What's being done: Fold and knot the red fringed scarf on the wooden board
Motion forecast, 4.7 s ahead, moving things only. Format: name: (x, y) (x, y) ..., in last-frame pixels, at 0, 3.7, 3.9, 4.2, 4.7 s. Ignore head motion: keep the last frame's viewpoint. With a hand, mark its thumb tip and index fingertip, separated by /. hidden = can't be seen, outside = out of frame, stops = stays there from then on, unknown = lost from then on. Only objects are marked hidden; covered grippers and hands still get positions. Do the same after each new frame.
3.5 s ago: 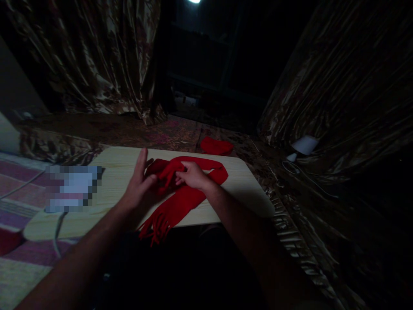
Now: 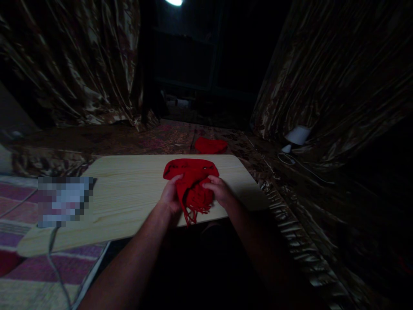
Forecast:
left hand: (186, 176)/(196, 175) (190, 184)/(182, 179) (190, 182)/(183, 179) (190, 182)/(182, 184) (186, 178)/(183, 182)

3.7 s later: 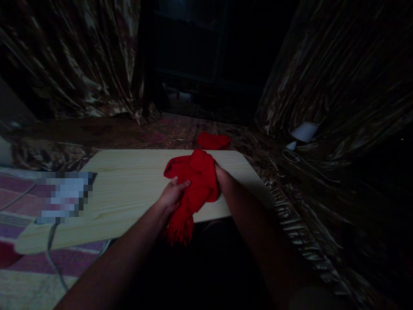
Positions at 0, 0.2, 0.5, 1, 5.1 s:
left hand: (193, 181)/(185, 176) (194, 179)/(186, 176) (194, 179)/(185, 181) (189, 175)/(186, 179) (177, 178)/(179, 175)

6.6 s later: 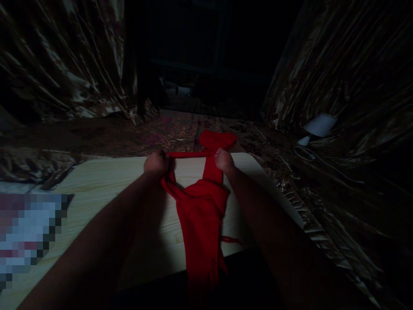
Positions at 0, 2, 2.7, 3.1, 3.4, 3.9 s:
left hand: (169, 156)/(166, 157) (188, 213)/(195, 188) (181, 205)/(186, 186) (168, 196)/(170, 194) (180, 199)/(179, 203) (197, 242)/(193, 246)

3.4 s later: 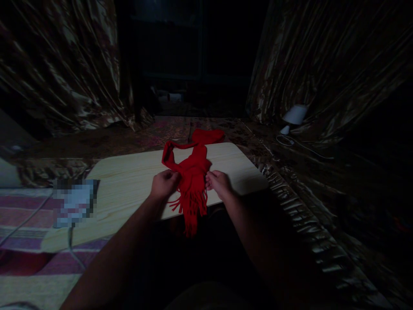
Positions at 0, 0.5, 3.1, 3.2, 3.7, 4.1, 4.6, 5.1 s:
left hand: (178, 173)/(177, 178) (190, 194)/(188, 199) unknown
right hand: (206, 173)/(206, 177) (198, 179)/(202, 184) (201, 179)/(203, 174) (200, 181)/(203, 174) (196, 181)/(199, 179) (196, 179)/(194, 176) stops

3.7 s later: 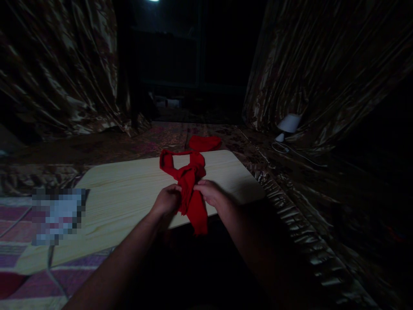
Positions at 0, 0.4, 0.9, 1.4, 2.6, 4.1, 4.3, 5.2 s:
red fringed scarf: (188, 181) (189, 181) (189, 184) (188, 184) (188, 186) (189, 191) (188, 192) (188, 197)
left hand: (183, 197)/(182, 192) (190, 194)/(187, 194) (190, 199)/(190, 199) (190, 202)/(191, 200) (191, 202)/(191, 200) (196, 237)/(198, 231) (195, 251)/(197, 241) (181, 240)/(191, 232)
right hand: (192, 190)/(194, 188) (191, 189)/(190, 186) (192, 191)/(189, 188) (191, 189)/(190, 187) (190, 195)/(189, 191) (197, 193)/(194, 181) (194, 177)/(185, 168) (178, 191)/(178, 175)

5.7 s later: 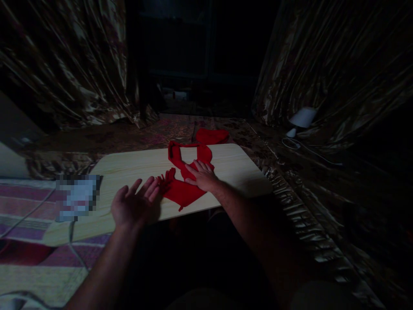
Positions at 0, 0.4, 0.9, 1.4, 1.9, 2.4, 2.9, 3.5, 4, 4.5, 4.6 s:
red fringed scarf: (192, 184) (193, 175) (191, 176) (190, 178) (191, 173) (190, 175) (190, 176) (190, 171) (188, 172) (191, 176) (191, 176)
left hand: (134, 185)/(142, 181) (160, 177)/(160, 173) (184, 190)/(185, 180) (184, 193)/(189, 183) (182, 189)/(188, 184) (182, 192)/(187, 189) (157, 181)/(162, 180) (160, 188)/(164, 176) (159, 187)/(163, 177) (169, 191)/(176, 179) (169, 191)/(174, 180)
right hand: (186, 180)/(186, 165) (206, 168)/(198, 167) (199, 187)/(186, 184) (194, 178)/(184, 170) (188, 195)/(184, 190) (199, 173)/(192, 167) (202, 170)/(196, 165) (176, 209)/(177, 195) (179, 219)/(174, 209) (200, 165)/(199, 157) (201, 167)/(201, 158)

